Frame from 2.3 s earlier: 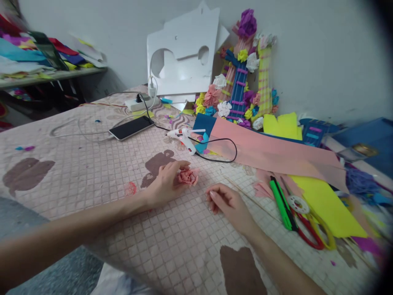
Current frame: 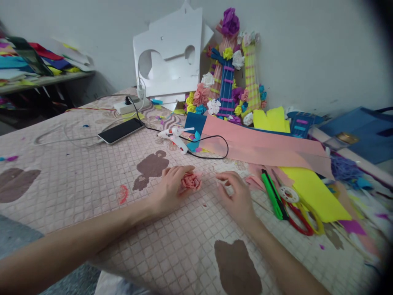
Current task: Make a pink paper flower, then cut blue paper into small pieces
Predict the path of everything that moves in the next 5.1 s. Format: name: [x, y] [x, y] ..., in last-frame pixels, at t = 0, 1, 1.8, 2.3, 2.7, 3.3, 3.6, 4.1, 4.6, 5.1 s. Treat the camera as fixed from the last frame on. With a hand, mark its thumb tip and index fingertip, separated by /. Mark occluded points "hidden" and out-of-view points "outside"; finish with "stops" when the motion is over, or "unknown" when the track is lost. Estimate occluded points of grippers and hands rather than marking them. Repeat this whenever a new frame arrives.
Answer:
right hand: [221, 184]/[217, 179] [220, 186]/[217, 180] [202, 194]/[200, 177] [201, 195]/[199, 178] [200, 194]/[200, 177] [201, 194]/[200, 178] [200, 195]/[196, 180] [208, 190]/[205, 176] [224, 182]/[220, 173] [221, 166]/[219, 165]

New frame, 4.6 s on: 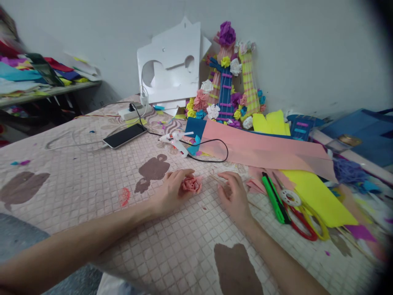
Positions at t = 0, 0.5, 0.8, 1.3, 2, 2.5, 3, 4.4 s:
right hand: [223, 185]/[219, 176] [220, 170]/[219, 168] [219, 160]/[217, 162] [220, 156]/[215, 156] [227, 179]/[224, 179] [211, 175]/[210, 175] [213, 166]/[213, 166] [211, 148]/[206, 143]

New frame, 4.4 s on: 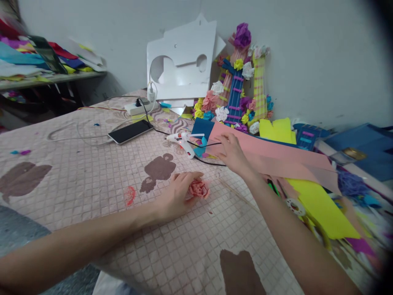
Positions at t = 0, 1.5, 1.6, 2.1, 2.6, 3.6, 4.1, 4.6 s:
green utility knife: [273, 188] [273, 188] [273, 188] [277, 199] [280, 207] [272, 194] stops
right hand: [219, 151]/[214, 146] [207, 199]/[209, 178] [207, 198]/[208, 178] [249, 185]/[248, 180] [272, 195]/[279, 188] [217, 200]/[215, 185] [206, 199]/[205, 179] [216, 194]/[216, 177]

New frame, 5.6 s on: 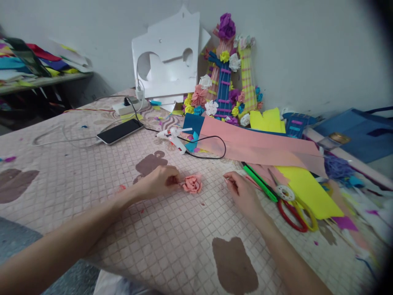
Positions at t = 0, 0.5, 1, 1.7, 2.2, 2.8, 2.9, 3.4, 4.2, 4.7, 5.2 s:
thin wooden stick: [231, 182] [231, 182] [231, 185] [209, 195] [203, 205] [206, 195] [209, 193] [215, 188] [202, 199] [198, 205] [198, 203]
left hand: [180, 186]/[178, 187] [181, 193]/[182, 194] [180, 191]/[183, 190] [175, 185]/[177, 184] [180, 200]/[185, 193] [207, 207]/[209, 199] [201, 192]/[203, 195] [156, 148]/[159, 147] [180, 199]/[182, 194] [181, 196]/[186, 192] [184, 198]/[188, 195]
right hand: [229, 182]/[225, 180] [226, 183]/[222, 182] [224, 184]/[222, 183] [219, 202]/[213, 202] [210, 209]/[205, 210] [213, 202]/[210, 204] [216, 200]/[213, 201] [219, 194]/[216, 194] [211, 205]/[206, 204] [203, 208]/[198, 209] [204, 207]/[200, 208]

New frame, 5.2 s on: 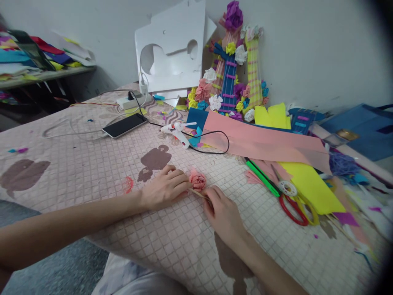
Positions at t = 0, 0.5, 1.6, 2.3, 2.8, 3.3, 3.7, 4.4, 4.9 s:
left hand: [188, 190]/[191, 188] [189, 190]/[192, 190] [192, 188]/[195, 189] [195, 191]/[195, 192] [196, 195]/[195, 194] [194, 194]/[196, 196] [194, 193]/[194, 195] [194, 192]/[196, 193] [195, 192]/[197, 194]
right hand: [206, 200]/[202, 200] [208, 200]/[203, 200] [210, 199]/[206, 198] [203, 195]/[202, 195] [202, 197]/[199, 196] [201, 198]/[198, 196] [202, 198]/[198, 197] [203, 197]/[198, 194] [203, 197]/[197, 192]

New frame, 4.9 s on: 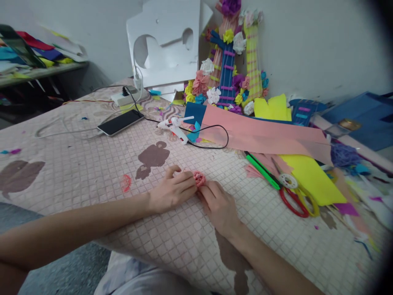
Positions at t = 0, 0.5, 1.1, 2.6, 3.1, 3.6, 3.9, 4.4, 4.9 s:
pink paper flower: [199, 179] [199, 179] [197, 181] [157, 158] stops
thin wooden stick: hidden hidden [234, 198] [194, 156] stops
white hot glue gun: [174, 126] [174, 126] [174, 126] [186, 163] [172, 162] [177, 164] [177, 164] [185, 168] [188, 167]
left hand: [194, 188]/[196, 190] [195, 188]/[197, 187] [190, 186]/[190, 190] [148, 163]/[155, 167] [147, 164]/[154, 168] [152, 164]/[155, 165] [154, 164]/[157, 163] [158, 167]/[161, 153] [158, 167]/[161, 155]
right hand: [202, 192]/[197, 188] [202, 193]/[196, 188] [240, 203]/[236, 202] [198, 178]/[198, 179] [187, 176]/[190, 181] [190, 179]/[191, 182] [189, 180]/[189, 183] [198, 184]/[193, 184] unknown

